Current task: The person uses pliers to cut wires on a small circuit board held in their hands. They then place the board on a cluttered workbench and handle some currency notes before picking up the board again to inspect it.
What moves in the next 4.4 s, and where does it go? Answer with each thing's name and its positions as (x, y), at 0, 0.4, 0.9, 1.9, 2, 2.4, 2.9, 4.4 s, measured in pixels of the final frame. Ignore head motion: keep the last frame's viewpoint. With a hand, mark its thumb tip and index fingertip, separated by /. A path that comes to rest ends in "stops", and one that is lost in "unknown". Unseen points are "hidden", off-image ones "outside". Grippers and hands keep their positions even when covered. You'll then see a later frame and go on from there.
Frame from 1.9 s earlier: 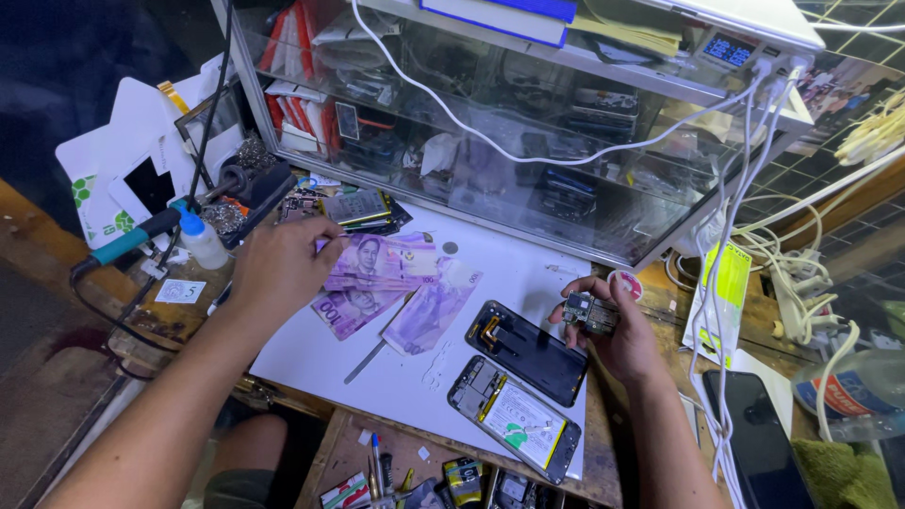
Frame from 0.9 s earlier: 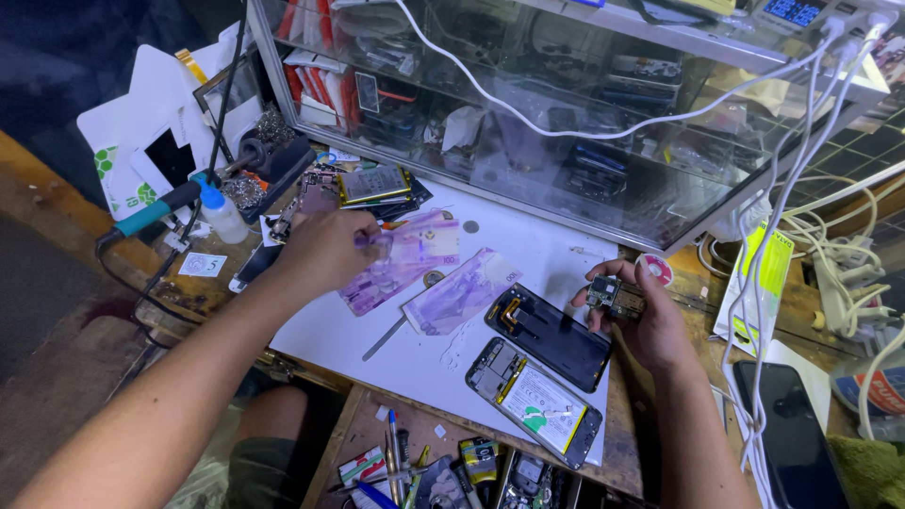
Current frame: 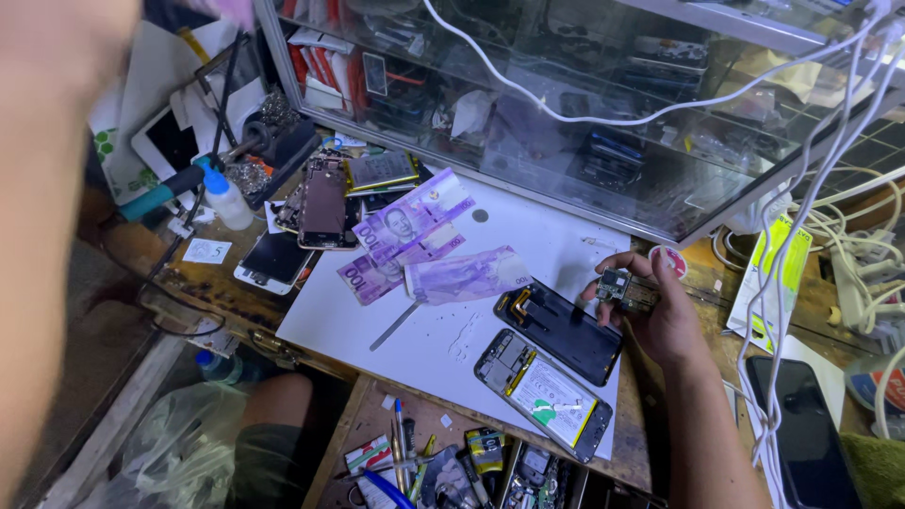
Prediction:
bunch of purple banknotes: (420, 252) (420, 252) (420, 252) (420, 252) (437, 241) (425, 236) (473, 279) (427, 217)
left hand: (261, 32)/outside (344, 147)/(335, 123) (371, 133)/(359, 112) (415, 234)/(408, 220) (418, 231)/(405, 208) (406, 215)/(402, 199) (465, 285)/(461, 230) (394, 236)/(389, 215)
right hand: (663, 249)/(604, 269) (685, 250)/(607, 273) (684, 252)/(604, 275) (680, 249)/(605, 272) (679, 250)/(606, 273) (686, 247)/(610, 270) stops

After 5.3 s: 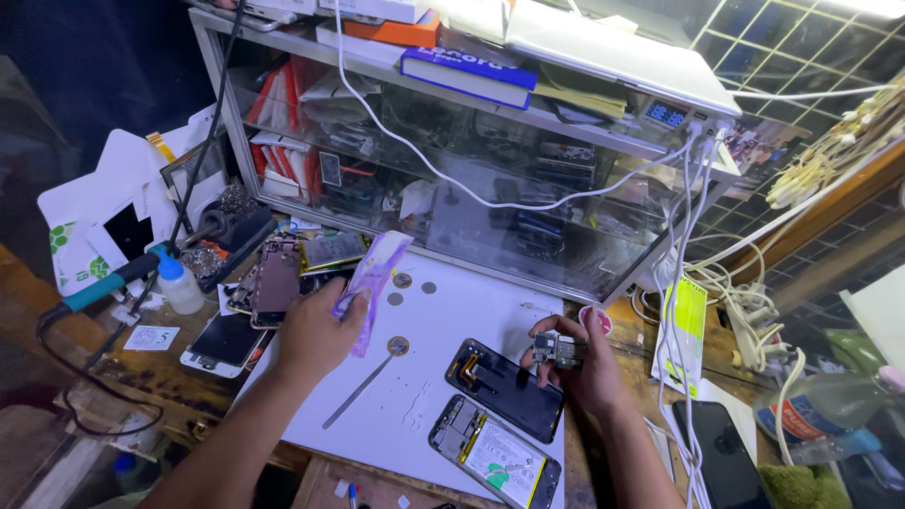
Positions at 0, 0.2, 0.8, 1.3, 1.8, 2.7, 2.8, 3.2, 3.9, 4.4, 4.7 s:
small phone circuit board: (557, 351) (556, 355) (543, 354) (544, 346) (538, 341) (535, 345) (536, 333) (539, 329) (546, 328) stops
bunch of purple banknotes: (372, 287) (365, 283) (368, 292) (365, 287) (359, 285) (317, 277) (320, 267) (333, 268) (346, 280) (341, 275) (342, 266)
left hand: (365, 294)/(352, 294) (363, 291)/(350, 292) (363, 299)/(349, 294) (363, 295)/(356, 289) (356, 295)/(348, 295) (330, 280)/(324, 276) (328, 275)/(322, 265) (323, 283)/(305, 257) (332, 286)/(327, 274) stops
right hand: (594, 308)/(537, 334) (591, 311)/(537, 336) (556, 341)/(548, 338) (545, 339)/(539, 329) (552, 326)/(540, 324) (550, 328)/(538, 326) (551, 321)/(538, 318) (551, 320)/(539, 317) (563, 340)/(552, 308) (547, 326)/(545, 319) (551, 322)/(549, 316)

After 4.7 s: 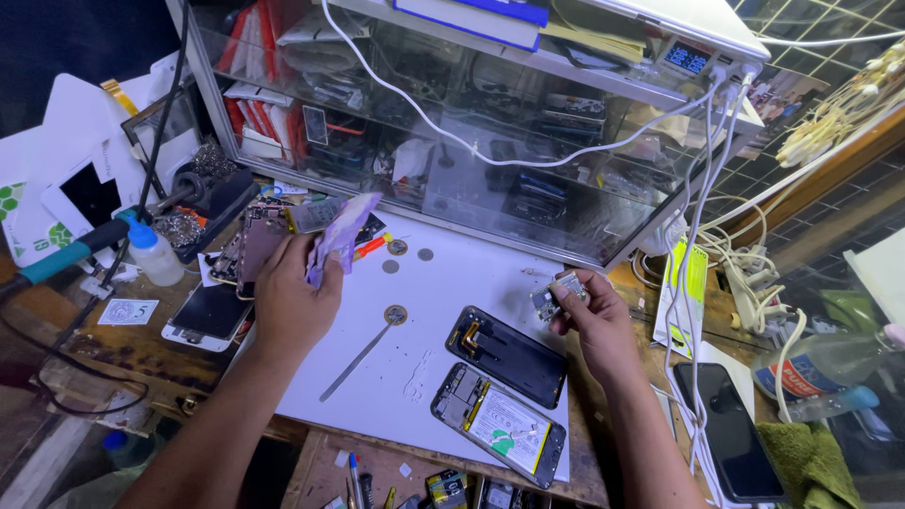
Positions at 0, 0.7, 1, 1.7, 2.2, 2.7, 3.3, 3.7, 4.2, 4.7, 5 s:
small phone circuit board: (560, 296) (556, 298) (552, 293) (541, 281) (553, 270) (561, 273) (697, 253) (846, 222) (817, 191) (722, 237) (666, 224)
left hand: (333, 256)/(323, 236) (342, 258)/(330, 239) stops
right hand: (559, 290)/(557, 284) (561, 288)/(555, 282) (556, 296)/(558, 267) (545, 304)/(555, 262) (550, 302)/(567, 266) (555, 299)/(586, 258) (675, 284)/(769, 284) (804, 261)/(864, 244) (788, 240)/(841, 200) (730, 286)/(783, 202) (662, 275)/(722, 205)

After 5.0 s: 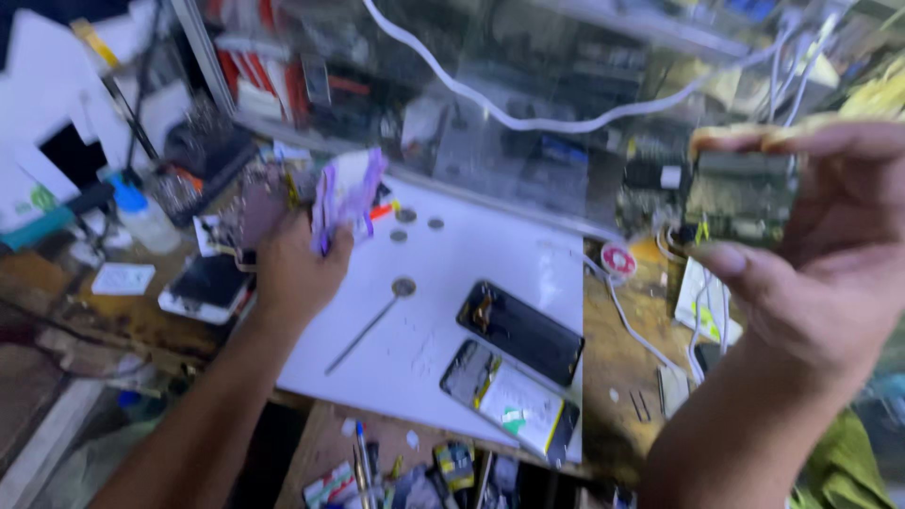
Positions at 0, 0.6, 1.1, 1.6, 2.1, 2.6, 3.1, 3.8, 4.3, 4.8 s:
small phone circuit board: (711, 195) (540, 241) (557, 231) (617, 212) (627, 201) (624, 200) (626, 201) (622, 205) (625, 202) (587, 210)
bunch of purple banknotes: (346, 197) (316, 185) (373, 226) (532, 241) hidden hidden hidden hidden hidden hidden
left hand: (344, 226)/(331, 213) (322, 221)/(304, 208) (341, 248)/(333, 222) (506, 239)/(518, 227) (578, 225)/(567, 223) (608, 246)/(606, 246) (623, 241)/(624, 236) (639, 253)/(639, 250) (626, 260)/(630, 255) (539, 232)/(544, 173)
right hand: (702, 255)/(783, 173) (545, 268)/(566, 230) (562, 258)/(585, 221) (619, 234)/(648, 202) (632, 222)/(660, 191) (629, 224)/(656, 191) (630, 225)/(658, 192) (626, 231)/(654, 196) (625, 230)/(657, 195) (591, 239)/(614, 203)

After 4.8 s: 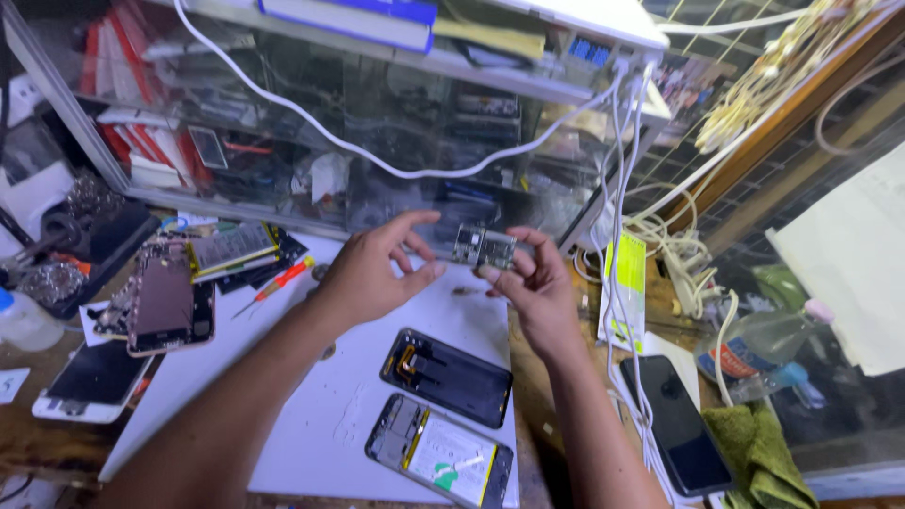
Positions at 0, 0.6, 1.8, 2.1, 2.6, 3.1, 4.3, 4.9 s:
small phone circuit board: (485, 247) (463, 264) (457, 266) (460, 266) (457, 270) (452, 272) (456, 271) (445, 279)
left hand: (439, 276)/(437, 217) (436, 285)/(435, 236) (432, 283)/(430, 255) (434, 279)/(434, 271) (433, 290)/(427, 254) (429, 288)/(427, 248) (426, 281)/(425, 249) (423, 275)/(426, 256)
right hand: (493, 276)/(510, 237) (472, 294)/(488, 247) (461, 292)/(481, 253) (461, 294)/(482, 256) (461, 294)/(482, 257) (458, 297)/(478, 258) (458, 300)/(479, 268) (459, 303)/(471, 282)

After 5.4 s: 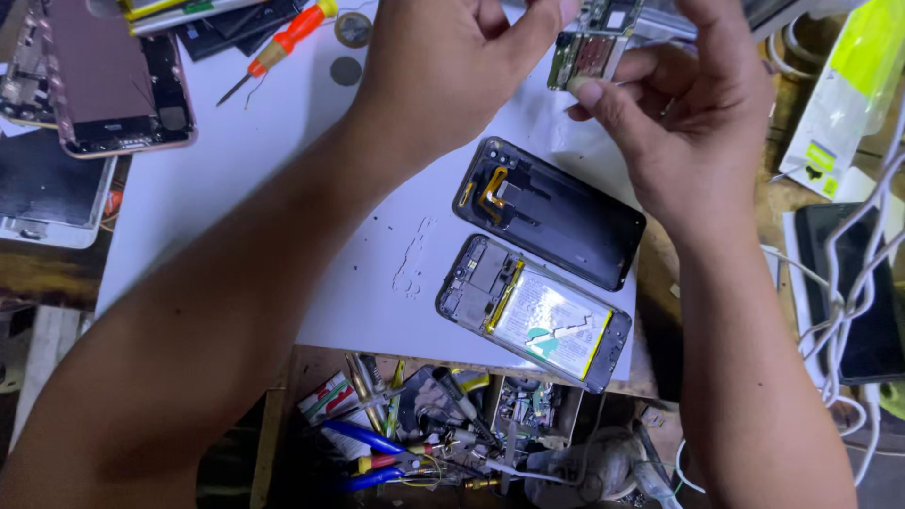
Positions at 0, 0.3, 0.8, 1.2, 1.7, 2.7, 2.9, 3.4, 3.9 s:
small phone circuit board: (594, 45) (591, 52) (596, 47) (626, 38) (632, 90) (633, 47) (637, 47) (632, 40) (635, 18)
left hand: (560, 0)/(551, 18) (564, 9)/(553, 25) (569, 15)/outside (582, 36)/(571, 23) (595, 140)/(635, 46) (592, 62)/(585, 57) (600, 63)/(583, 71) (586, 74)/(569, 67) (582, 44)/(578, 51)
right hand: (589, 90)/outside (586, 98)/(653, 13) (579, 94)/outside (650, 56)/(693, 0) (676, 45)/(705, 36) (689, 22)/(666, 34) (694, 68)/(712, 42) (897, 315)/outside (856, 318)/outside

